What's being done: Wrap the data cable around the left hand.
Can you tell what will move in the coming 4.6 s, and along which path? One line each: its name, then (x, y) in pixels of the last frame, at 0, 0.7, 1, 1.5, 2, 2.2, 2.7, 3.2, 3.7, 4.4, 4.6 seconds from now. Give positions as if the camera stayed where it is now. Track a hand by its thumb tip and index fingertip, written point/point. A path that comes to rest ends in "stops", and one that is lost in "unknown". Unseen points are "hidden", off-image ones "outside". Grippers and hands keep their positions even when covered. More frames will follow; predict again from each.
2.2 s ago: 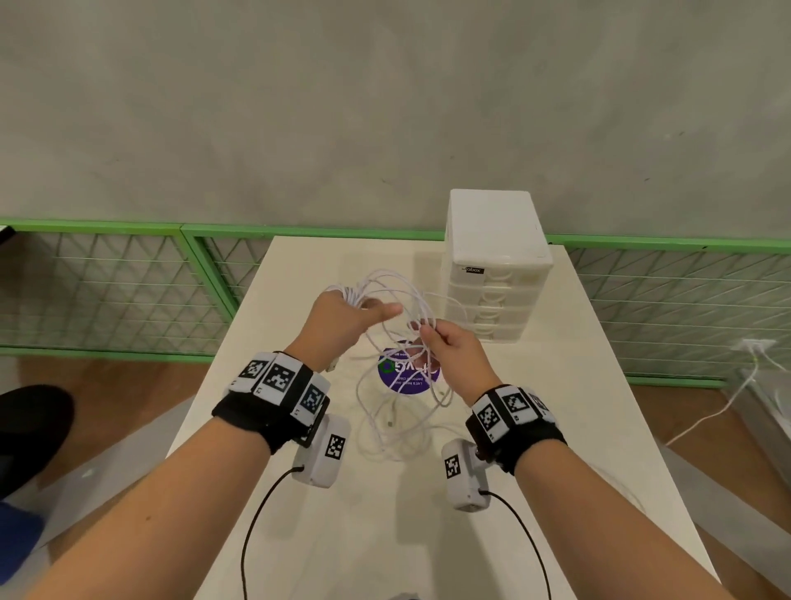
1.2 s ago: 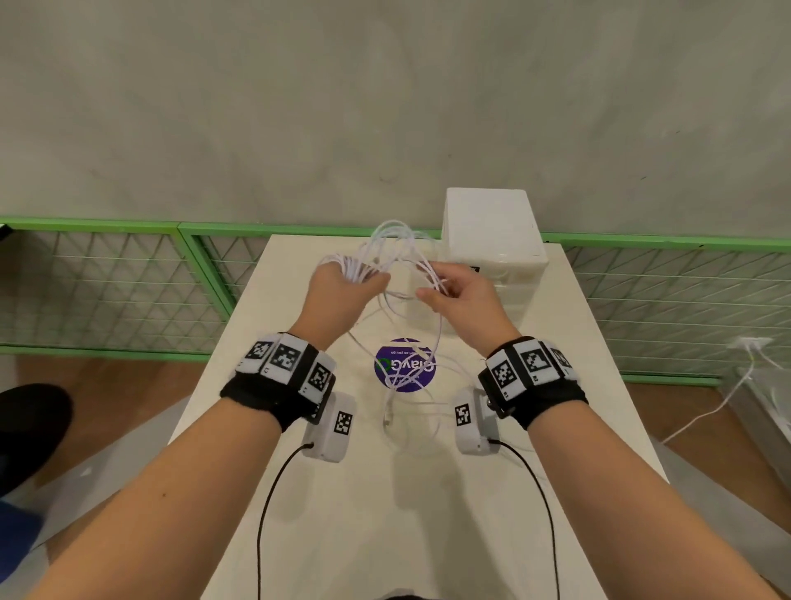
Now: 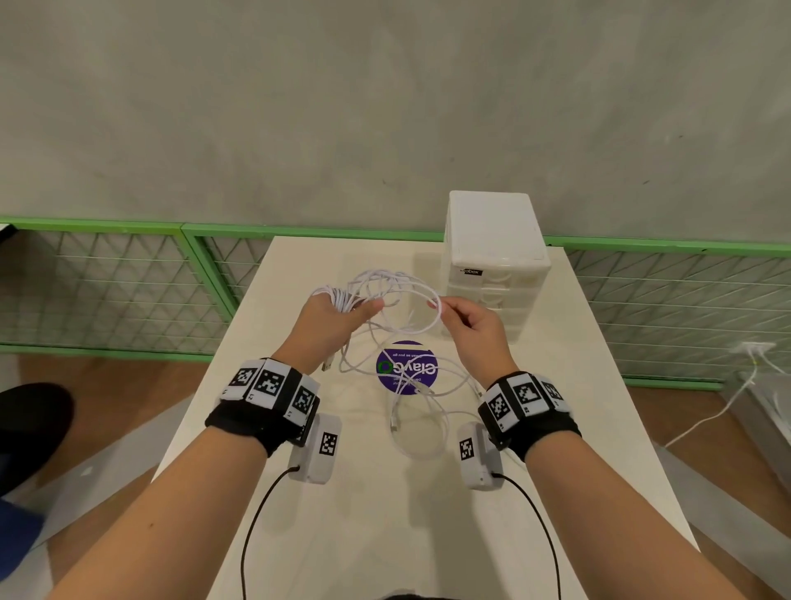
white data cable: (383, 297) (392, 325) (391, 323) (398, 324) (398, 327) (398, 324) (389, 318) (374, 296) (352, 272) (363, 278) (352, 265)
left hand: (381, 297)/(349, 321) (397, 335)/(370, 346) (398, 325)/(390, 351) (400, 346)/(397, 342) (416, 339)/(408, 349) (403, 334)/(395, 352) (409, 329)/(389, 337) (394, 300)/(396, 314) (369, 276)/(377, 273) (380, 286)/(394, 277) (364, 271)/(381, 265)
right hand: (439, 306)/(430, 301) (424, 306)/(409, 305) (433, 314)/(421, 316) (414, 317)/(405, 318) (410, 317)/(406, 313) (420, 315)/(415, 316) (402, 319)/(398, 317) (378, 342)/(380, 350) (411, 412)/(420, 408) (394, 318)/(394, 319) (400, 386)/(404, 385)

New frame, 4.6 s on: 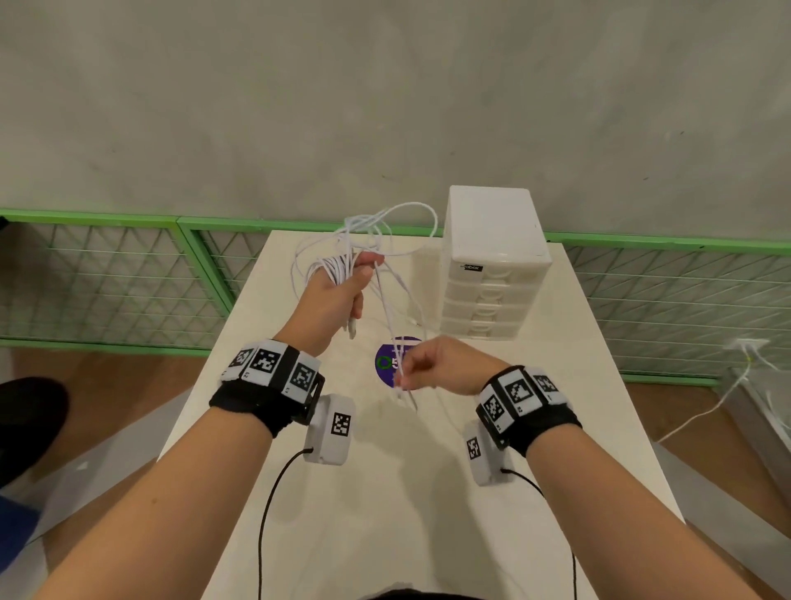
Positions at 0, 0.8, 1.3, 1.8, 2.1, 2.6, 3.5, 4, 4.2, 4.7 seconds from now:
white data cable: (352, 260) (381, 292) (387, 309) (357, 298) (347, 291) (363, 304) (365, 299) (345, 289) (358, 291) (346, 298)
left hand: (365, 267)/(382, 261) (391, 300)/(401, 305) (405, 335)/(398, 340) (373, 303)/(368, 306) (349, 295)/(352, 299) (388, 307)/(368, 319) (393, 311)/(391, 322) (360, 295)/(361, 308) (383, 296)/(358, 306) (364, 294)/(365, 323)
right hand: (401, 382)/(405, 382) (404, 282)/(399, 301) (415, 326)/(410, 334) (377, 347)/(385, 360) (393, 414)/(392, 416) (374, 334)/(386, 349) (382, 348)/(393, 358) (390, 406)/(391, 409) (383, 387)/(389, 374) (414, 335)/(412, 347)

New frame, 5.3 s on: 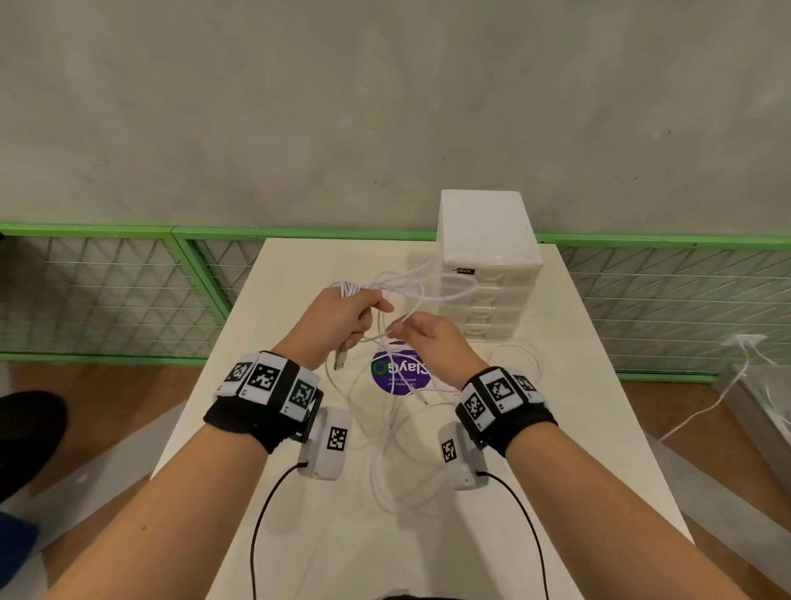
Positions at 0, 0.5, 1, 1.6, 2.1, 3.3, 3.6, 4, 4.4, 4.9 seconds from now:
white data cable: (371, 288) (361, 280) (360, 277) (345, 239) (343, 237) (359, 292) (363, 298) (362, 293) (371, 299) (363, 310)
left hand: (376, 294)/(388, 312) (353, 273)/(362, 296) (371, 276)/(369, 301) (359, 228)/(369, 249) (351, 234)/(355, 262) (340, 287)/(322, 302) (344, 287)/(326, 303) (343, 284)/(326, 301) (352, 289)/(337, 302) (344, 302)/(338, 321)
right hand: (397, 325)/(389, 333) (443, 291)/(427, 289) (437, 284)/(426, 278) (408, 315)/(399, 340) (469, 263)/(461, 264) (455, 289)/(439, 281) (406, 321)/(389, 299) (390, 339)/(387, 330) (425, 297)/(411, 286) (460, 282)/(456, 285)

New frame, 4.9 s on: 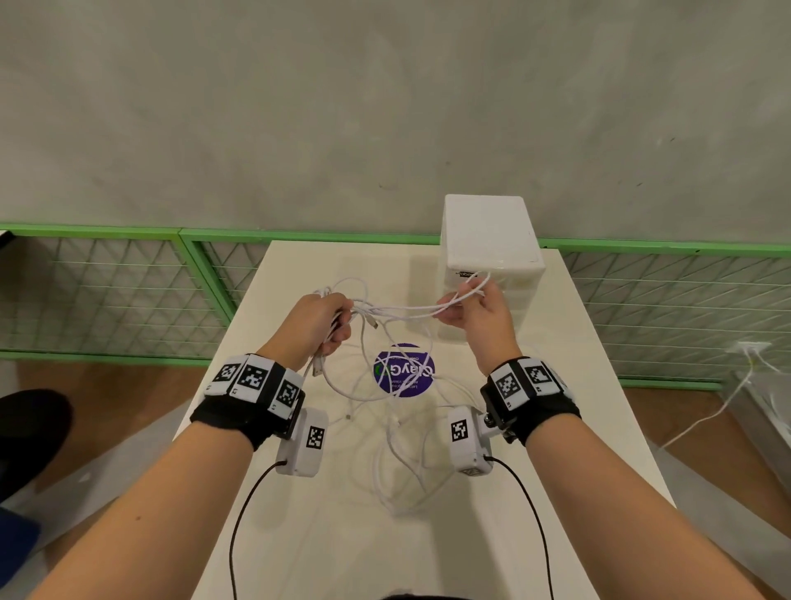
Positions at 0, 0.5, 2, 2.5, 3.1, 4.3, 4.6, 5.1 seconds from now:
white data cable: (367, 312) (362, 316) (337, 285) (340, 277) (348, 284) (341, 187) (361, 260) (351, 275)
left hand: (348, 303)/(342, 321) (359, 302)/(365, 326) (319, 247)/(340, 259) (362, 279)/(359, 277) (375, 285)/(367, 286) (354, 180)/(361, 179) (380, 270)/(384, 271) (373, 277)/(379, 277)
right hand: (463, 286)/(459, 288) (449, 311)/(443, 264) (413, 382)/(413, 380) (428, 402)/(417, 396) (371, 336)/(372, 340) (394, 351)/(392, 363) (442, 376)/(425, 379) (410, 384)/(406, 399)

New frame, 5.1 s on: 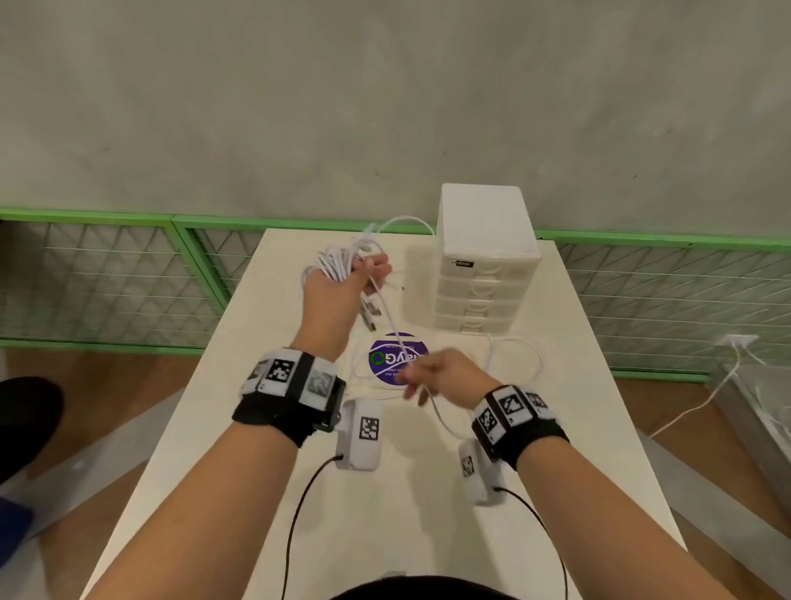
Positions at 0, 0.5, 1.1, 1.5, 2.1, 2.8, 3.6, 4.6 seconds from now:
white data cable: (347, 261) (377, 290) (341, 278) (345, 264) (360, 282) (330, 236) (354, 289) (367, 293)
left hand: (370, 263)/(376, 264) (400, 299)/(404, 304) (359, 280)/(369, 283) (364, 264)/(376, 269) (374, 291)/(386, 291) (348, 244)/(357, 244) (359, 295)/(369, 304) (375, 308)/(365, 313)
right hand: (405, 371)/(401, 385) (396, 338)/(389, 314) (427, 419)/(419, 415) (379, 325)/(378, 337) (391, 339)/(387, 330) (433, 424)/(437, 417) (429, 346)/(423, 348) (405, 307)/(409, 285)

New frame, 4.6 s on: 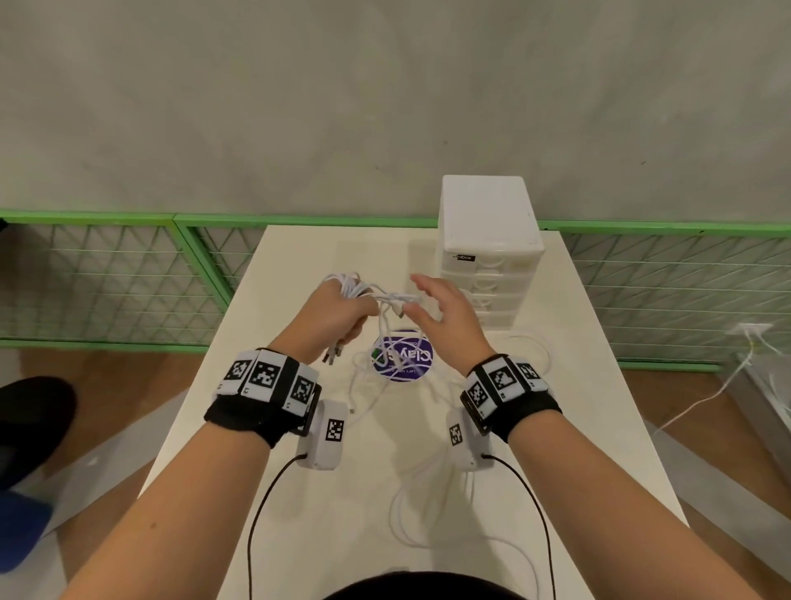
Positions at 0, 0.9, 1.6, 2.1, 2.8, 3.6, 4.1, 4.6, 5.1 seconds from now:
white data cable: (365, 291) (344, 275) (352, 283) (339, 260) (330, 256) (314, 265) (302, 268) (318, 266) (331, 274)
left hand: (374, 306)/(363, 311) (355, 272)/(361, 291) (361, 287)/(365, 314) (343, 255)/(356, 276) (325, 251)/(342, 266) (298, 260)/(314, 271) (288, 264)/(304, 273) (307, 262)/(316, 275) (340, 273)/(332, 302)
right hand: (405, 304)/(408, 282) (421, 292)/(437, 291) (407, 304)/(399, 298) (421, 286)/(424, 290) (493, 311)/(498, 314) (487, 313)/(522, 303) (442, 322)/(423, 322) (463, 339)/(433, 336) (426, 340)/(433, 301)

